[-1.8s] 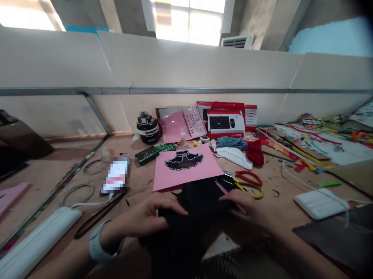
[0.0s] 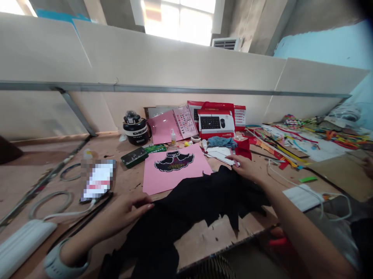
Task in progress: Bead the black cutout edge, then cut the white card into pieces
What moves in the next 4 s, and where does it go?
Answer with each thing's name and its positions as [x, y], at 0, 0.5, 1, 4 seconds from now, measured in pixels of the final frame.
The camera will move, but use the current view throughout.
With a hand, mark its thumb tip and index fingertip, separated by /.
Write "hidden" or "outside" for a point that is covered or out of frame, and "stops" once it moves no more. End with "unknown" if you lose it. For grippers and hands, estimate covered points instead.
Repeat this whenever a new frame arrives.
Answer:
large black fabric piece: [195, 203] [184, 208] [186, 204] [198, 175]
pink tweezers: [228, 157] [200, 149] hidden hidden
left hand: [153, 207]/[153, 210] [150, 210]/[155, 200] [148, 217]/[157, 208] [118, 157]/[119, 160]
right hand: [234, 167]/[226, 159] [202, 152]/[193, 147] [200, 140]/[201, 138] [210, 112]/[211, 112]

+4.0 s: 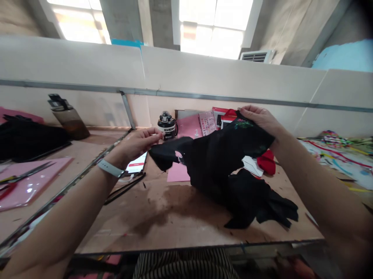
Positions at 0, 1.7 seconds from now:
large black fabric piece: [221, 163] [228, 192]
right hand: [239, 111]/[239, 112] [209, 200]/[209, 198]

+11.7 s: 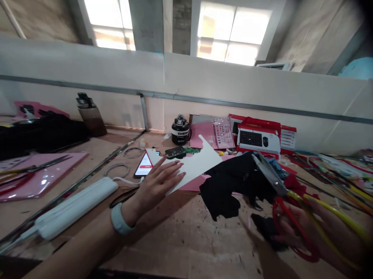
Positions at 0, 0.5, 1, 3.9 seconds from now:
white card with curved cutout: [189, 167] [191, 167] [200, 159] [197, 146]
left hand: [173, 180]/[186, 177] [172, 175]/[182, 174] [187, 170]/[192, 164] [173, 167]/[173, 158]

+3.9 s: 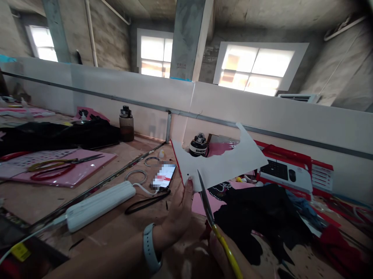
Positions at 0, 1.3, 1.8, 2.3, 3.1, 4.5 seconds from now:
red and yellow handled scissors: hidden hidden hidden [213, 217] [215, 217] [220, 213]
white card with curved cutout: [220, 166] [215, 170] [222, 175] [224, 177] [228, 181] [249, 209]
left hand: [194, 183]/[194, 174] [194, 182]/[194, 171] [199, 199]/[200, 188] unknown

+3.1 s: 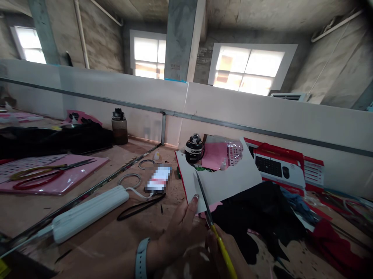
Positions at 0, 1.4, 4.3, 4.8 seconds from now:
red and yellow handled scissors: [210, 219] [214, 215] [257, 199] [234, 200]
white card with curved cutout: [221, 181] [242, 209] [217, 168] [211, 159]
red-backed white card strip: hidden [197, 191] [185, 192] [185, 192]
left hand: [195, 212]/[198, 199] [203, 218]/[204, 210] [221, 173]/[224, 174] [217, 167]/[210, 180]
right hand: [207, 231]/[201, 236] [216, 223]/[206, 235] [233, 198]/[236, 202] [222, 207]/[226, 217]

